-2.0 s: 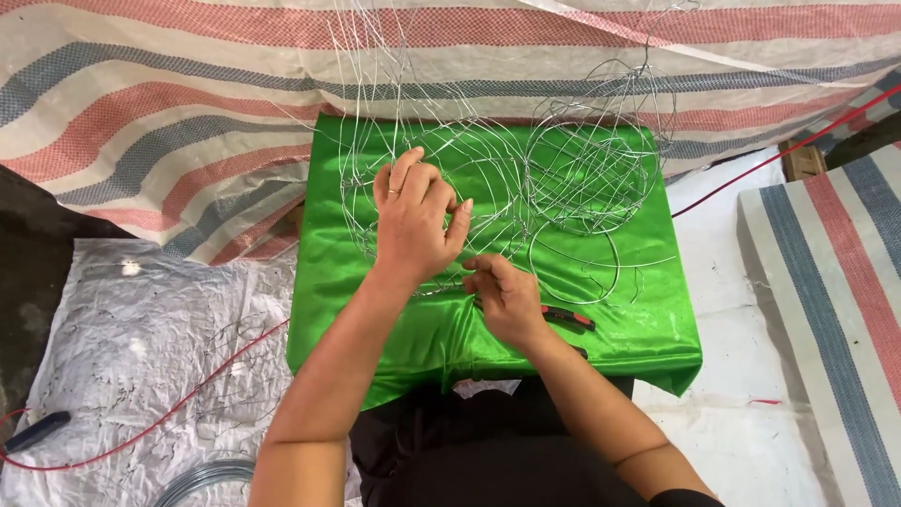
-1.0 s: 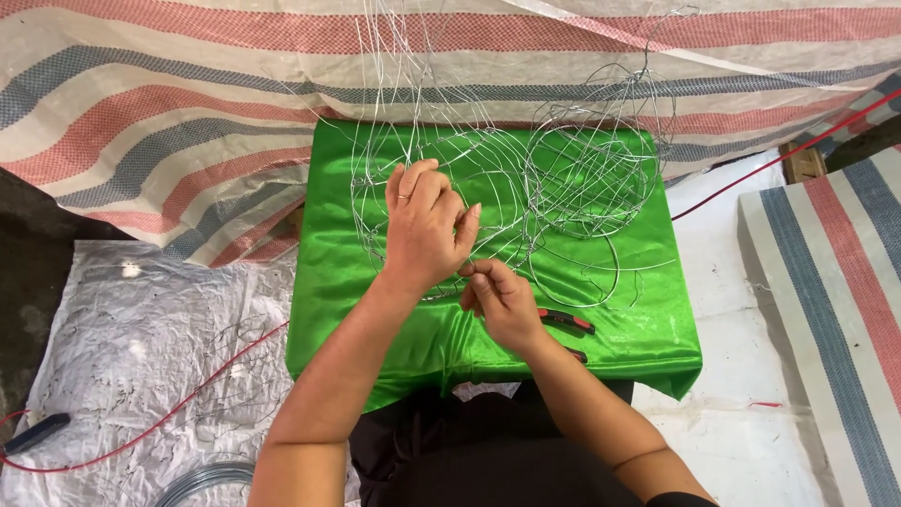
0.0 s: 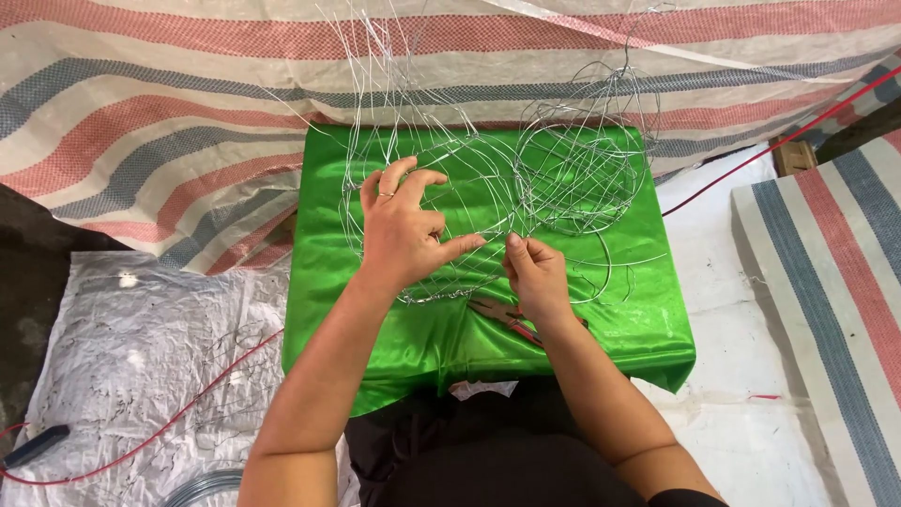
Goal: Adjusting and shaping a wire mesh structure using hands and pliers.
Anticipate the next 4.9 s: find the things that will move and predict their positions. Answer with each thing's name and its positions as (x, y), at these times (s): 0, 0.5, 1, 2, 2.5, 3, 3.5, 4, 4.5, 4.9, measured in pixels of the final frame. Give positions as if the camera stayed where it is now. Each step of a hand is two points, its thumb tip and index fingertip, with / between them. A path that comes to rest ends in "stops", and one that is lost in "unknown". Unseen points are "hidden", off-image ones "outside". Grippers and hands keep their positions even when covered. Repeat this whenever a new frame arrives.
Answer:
left hand: (485, 236)/(437, 240) (490, 244)/(443, 244) (479, 249)/(503, 209) (482, 250)/(481, 228) (482, 260)/(483, 227) (499, 280)/(491, 251) (503, 281)/(498, 250) (501, 271)/(499, 246) (493, 272)/(496, 249) (497, 259)/(497, 237)
right hand: (515, 233)/(507, 264) (513, 249)/(524, 238) (502, 255)/(512, 236) (511, 243)/(508, 221) (507, 243)/(515, 218) (487, 171)/(480, 162) (500, 170)/(488, 153) (503, 294)/(504, 277) (494, 288)/(485, 282) (495, 285)/(481, 278)

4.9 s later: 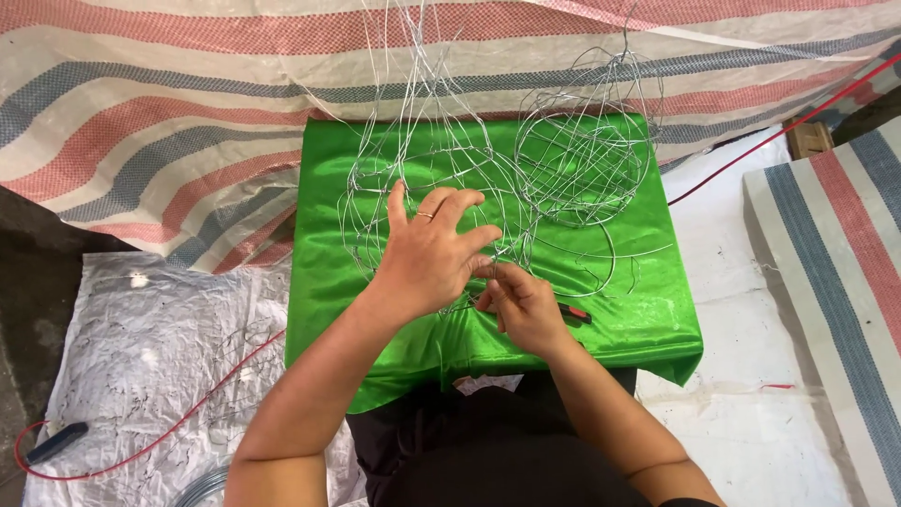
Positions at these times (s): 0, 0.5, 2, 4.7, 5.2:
left hand: (492, 256)/(491, 233) (485, 255)/(485, 229) (413, 275)/(356, 242) unknown
right hand: (493, 282)/(478, 275) (519, 273)/(519, 257) (492, 260)/(501, 222) (646, 298)/(654, 283) (637, 291)/(640, 279)

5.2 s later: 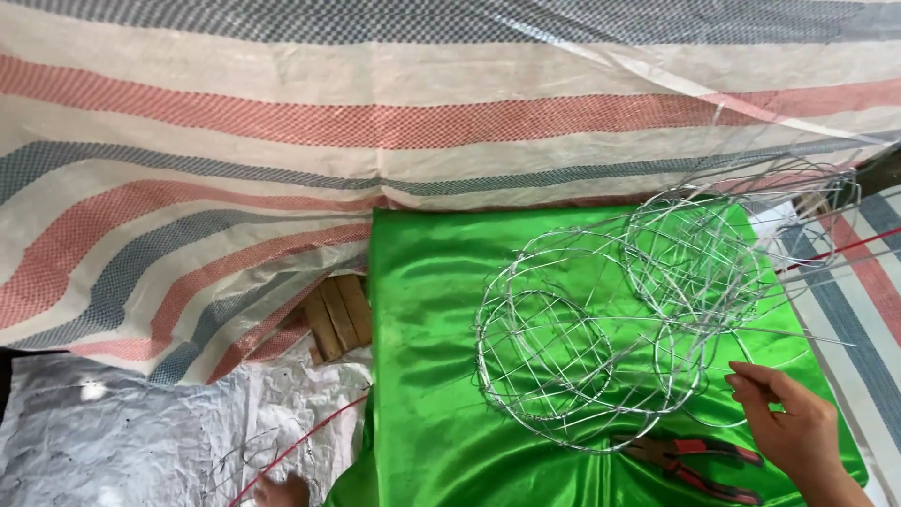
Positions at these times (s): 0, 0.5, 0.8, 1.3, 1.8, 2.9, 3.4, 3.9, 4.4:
long strand of silver wire: hidden hidden hidden hidden (243, 408) hidden hidden (438, 481) (498, 458)
left hand: (289, 470)/(253, 469) (351, 438)/(324, 420) (358, 456)/(331, 439) (322, 460)/(328, 458) (190, 444)/(181, 432) unknown
right hand: (737, 384)/(738, 370) (746, 395)/(741, 386) (708, 377)/(709, 367) (695, 377)/(689, 363) (663, 370)/(665, 358) (748, 463)/(752, 452) outside/(546, 484) outside (507, 459)/(505, 468)

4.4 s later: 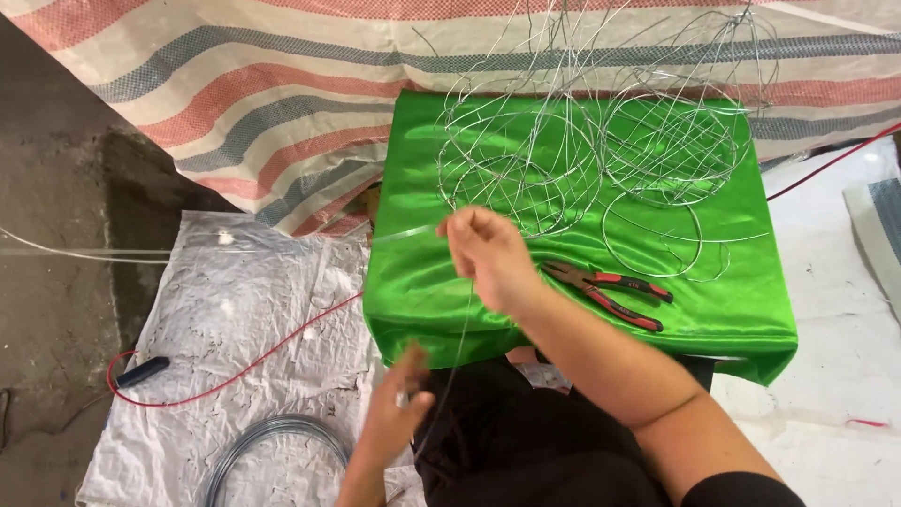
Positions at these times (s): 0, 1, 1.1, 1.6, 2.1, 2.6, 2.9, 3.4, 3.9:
long strand of silver wire: (443, 228) (432, 291) (472, 276) (450, 386) (248, 430) (583, 264) (661, 209) (763, 133) (694, 248)
left hand: (433, 401)/(417, 348) (466, 346)/(491, 359) (509, 360)/(527, 376) (385, 295)/(348, 216) unknown
right hand: (450, 231)/(449, 239) (495, 317)/(447, 281) (484, 309)/(446, 270) (479, 373)/(466, 376) (414, 472)/(395, 472) (578, 290)/(543, 246) (688, 153)/(660, 149) (818, 69)/(791, 61) (771, 133)/(737, 143)

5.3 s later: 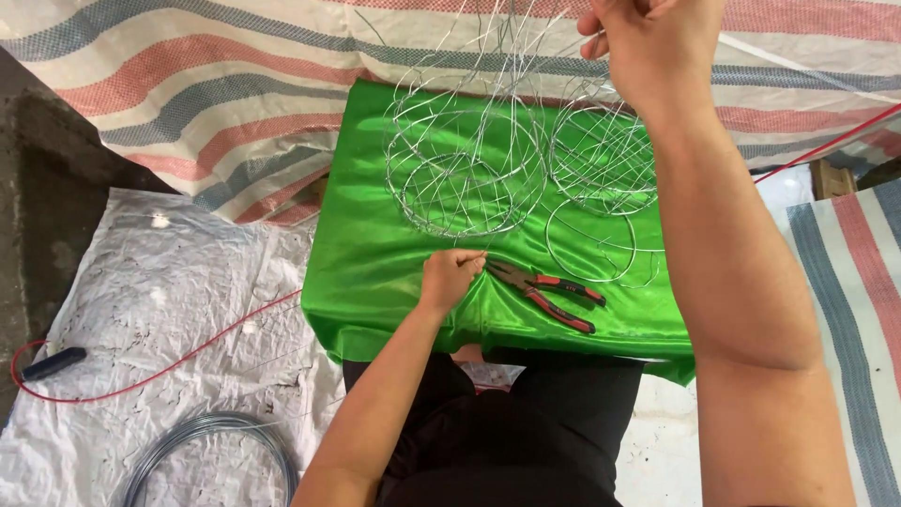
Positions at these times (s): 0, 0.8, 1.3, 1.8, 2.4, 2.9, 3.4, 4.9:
large unfinished wire basket: (466, 152) (466, 152) (466, 152) (466, 152) (466, 152) (451, 136) (458, 133) (476, 148)
long strand of silver wire: (528, 162) (530, 170) (516, 177) (516, 182) (517, 177) (530, 148) (525, 152) (539, 186)
left hand: (480, 265)/(483, 256) (473, 271)/(481, 267) (473, 259)/(448, 227) (485, 251)/(457, 234) (488, 259)/(450, 230) (478, 242)/(474, 221) (487, 237)/(487, 220) (511, 242)/(506, 234)
right hand: outside outside/(551, 2) (555, 11)/(552, 21) unknown

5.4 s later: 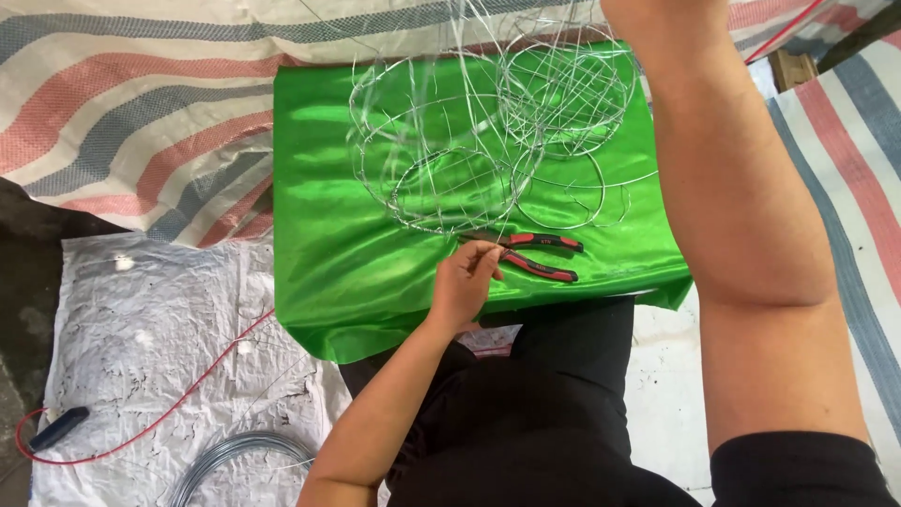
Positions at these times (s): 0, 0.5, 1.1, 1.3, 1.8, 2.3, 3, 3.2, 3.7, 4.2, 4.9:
red and black pliers: (514, 249) (514, 249) (513, 261) (519, 277) (610, 344) (597, 374) (571, 351) (580, 354) (576, 354) (568, 341) (567, 339)
long strand of silver wire: (511, 208) (512, 226) (463, 218) (465, 225) (625, 242) (641, 266) (612, 266) (610, 261) (608, 262) (609, 265) (612, 259)
left hand: (497, 253)/(503, 252) (506, 302)/(518, 298) (497, 308)/(509, 305) (494, 309)/(507, 306) (576, 309)/(588, 309) (576, 325)/(580, 324) (552, 321)/(553, 323) (547, 318)/(549, 318) (549, 321)/(551, 322) (549, 330)/(546, 336) (550, 326)/(547, 335)

